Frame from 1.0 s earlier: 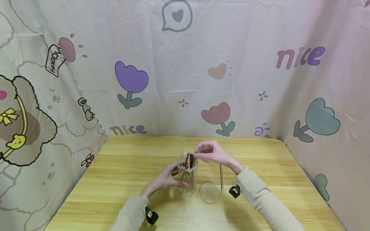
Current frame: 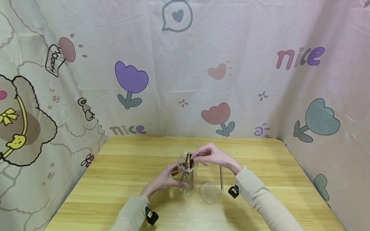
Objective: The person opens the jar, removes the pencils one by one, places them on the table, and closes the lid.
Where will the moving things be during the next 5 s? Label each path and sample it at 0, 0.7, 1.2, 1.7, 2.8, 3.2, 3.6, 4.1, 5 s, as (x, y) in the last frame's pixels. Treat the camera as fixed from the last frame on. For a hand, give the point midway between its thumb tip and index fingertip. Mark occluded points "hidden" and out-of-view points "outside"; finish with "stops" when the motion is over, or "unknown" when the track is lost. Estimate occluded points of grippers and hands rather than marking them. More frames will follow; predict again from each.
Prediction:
yellow striped pencil: (188, 173) (189, 174) (190, 170) (192, 164) (196, 159) (198, 155) (204, 149) (214, 143) (226, 144)
right hand: (188, 162) (186, 160) (187, 156) (189, 149) (192, 144) (196, 142) (206, 133) (222, 129) (231, 132)

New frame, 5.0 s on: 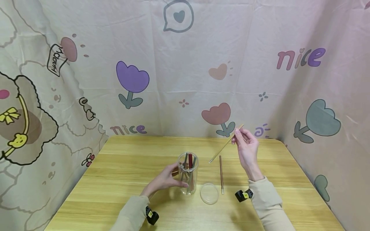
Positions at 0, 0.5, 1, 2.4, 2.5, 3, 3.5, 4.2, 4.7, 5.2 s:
yellow striped pencil: (226, 144) (228, 154) (229, 160) (226, 171) (226, 171) (224, 172) stops
right hand: (232, 132) (227, 137) (226, 143) (222, 157) (221, 157) (219, 160) (219, 161) (219, 161) (218, 163) (217, 164)

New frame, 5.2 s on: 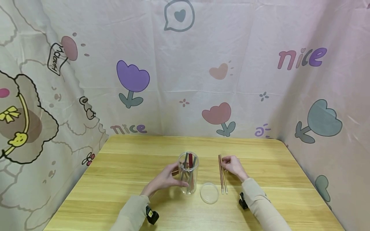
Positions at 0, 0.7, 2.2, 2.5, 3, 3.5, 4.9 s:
right hand: (217, 164) (218, 163) (203, 151) (199, 152) (194, 155) (190, 156) (187, 158)

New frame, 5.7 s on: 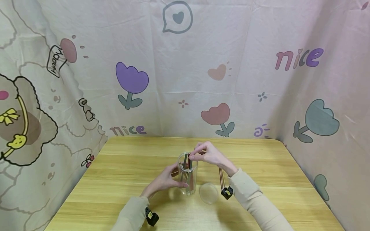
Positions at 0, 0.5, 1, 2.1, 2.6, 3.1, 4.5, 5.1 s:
teal striped pencil: (189, 173) (190, 169) (195, 160) (199, 154) (206, 147) (215, 142) (227, 151) (229, 157)
right hand: (184, 159) (185, 153) (192, 144) (199, 139) (210, 133) (222, 128) (226, 132) (224, 138)

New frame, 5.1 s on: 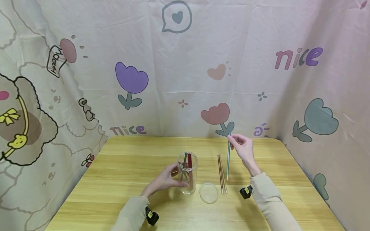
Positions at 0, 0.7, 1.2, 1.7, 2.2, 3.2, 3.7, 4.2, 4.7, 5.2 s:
teal striped pencil: (228, 157) (229, 162) (228, 165) (227, 167) (227, 169) (225, 172) (225, 173) stops
right hand: (224, 137) (223, 144) (222, 147) (221, 150) (221, 154) unknown

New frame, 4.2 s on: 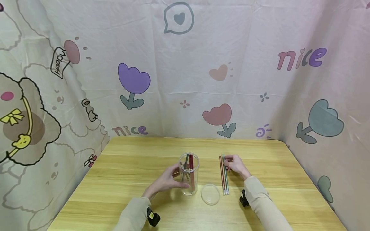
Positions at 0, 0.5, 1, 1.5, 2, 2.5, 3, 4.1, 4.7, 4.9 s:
right hand: (220, 163) (220, 163) (220, 161) (215, 154) (205, 150) (191, 153) (188, 156) (187, 161) stops

